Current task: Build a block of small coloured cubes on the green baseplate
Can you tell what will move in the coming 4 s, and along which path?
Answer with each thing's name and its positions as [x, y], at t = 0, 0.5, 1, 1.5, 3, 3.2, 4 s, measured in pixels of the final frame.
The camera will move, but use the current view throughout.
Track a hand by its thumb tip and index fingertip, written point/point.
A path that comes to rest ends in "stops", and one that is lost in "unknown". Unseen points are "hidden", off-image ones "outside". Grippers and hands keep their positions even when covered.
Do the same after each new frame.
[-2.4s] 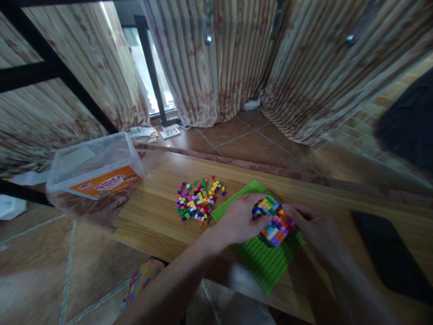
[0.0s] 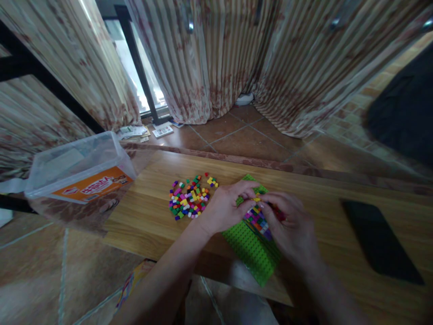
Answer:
small yellow cube: [257, 200] [263, 205] [272, 206] [271, 205] hidden hidden hidden
left hand: [255, 202]/[261, 188] [257, 202]/[261, 189] [251, 199]/[258, 192] [251, 199]/[258, 195] [212, 190]/[220, 191] [213, 191]/[219, 194] [255, 198]/[252, 197]
right hand: [261, 205]/[258, 203] [268, 209]/[267, 208] [275, 209]/[276, 211] [272, 207]/[276, 208] [271, 198]/[269, 204] [271, 198]/[269, 204] [277, 202]/[272, 200]

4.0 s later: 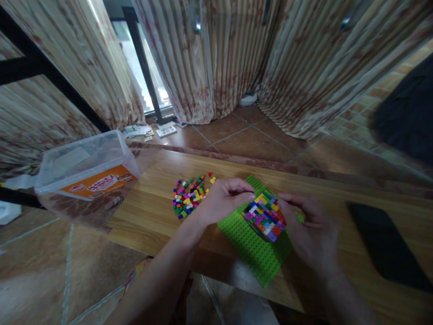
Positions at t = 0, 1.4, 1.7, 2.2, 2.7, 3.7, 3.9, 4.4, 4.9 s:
green baseplate with multicoloured cube block: [258, 230] [258, 230] [258, 230] [258, 230] [258, 230] [253, 229] [252, 229] stops
small yellow cube: [254, 194] [288, 208] [286, 208] hidden hidden hidden hidden hidden hidden
left hand: [259, 198]/[256, 198] [252, 194]/[252, 200] [251, 195]/[251, 200] [251, 197]/[252, 203] [252, 200]/[254, 205] [231, 192]/[236, 197] [213, 184]/[220, 179] [216, 185]/[222, 185] [217, 184]/[222, 185]
right hand: [281, 203]/[276, 201] [289, 211]/[288, 207] [286, 210]/[286, 208] [283, 211]/[284, 210] [284, 211]/[284, 211] [267, 207]/[265, 205] [266, 207]/[264, 203] [270, 200]/[262, 202] [273, 195]/[265, 205]

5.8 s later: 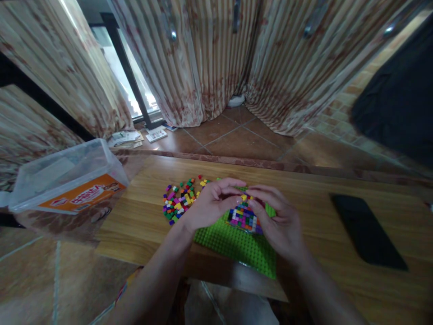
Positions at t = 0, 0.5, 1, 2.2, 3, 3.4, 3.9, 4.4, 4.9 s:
small yellow cube: [244, 198] [268, 190] [263, 198] [262, 198] hidden hidden hidden hidden hidden
left hand: [247, 201]/[249, 187] [246, 197]/[246, 185] [238, 192]/[237, 185] [235, 192]/[237, 187] [234, 191]/[236, 186] [234, 191]/[236, 186] [235, 191]/[236, 187] [201, 181]/[206, 178] [202, 187]/[206, 181]
right hand: [252, 202]/[244, 195] [269, 192]/[266, 191] [265, 200]/[260, 196] [261, 200]/[260, 194] [261, 198]/[257, 199] stops

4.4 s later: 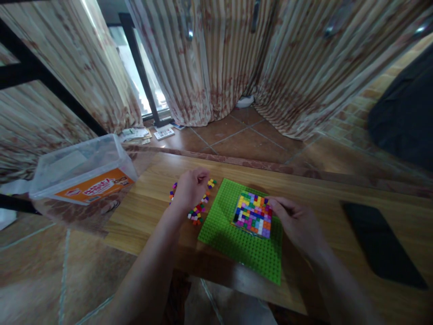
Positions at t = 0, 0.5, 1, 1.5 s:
left hand: [208, 180]/[213, 178] [208, 186]/[212, 181] [206, 187]/[212, 182] [230, 191]/[234, 188]

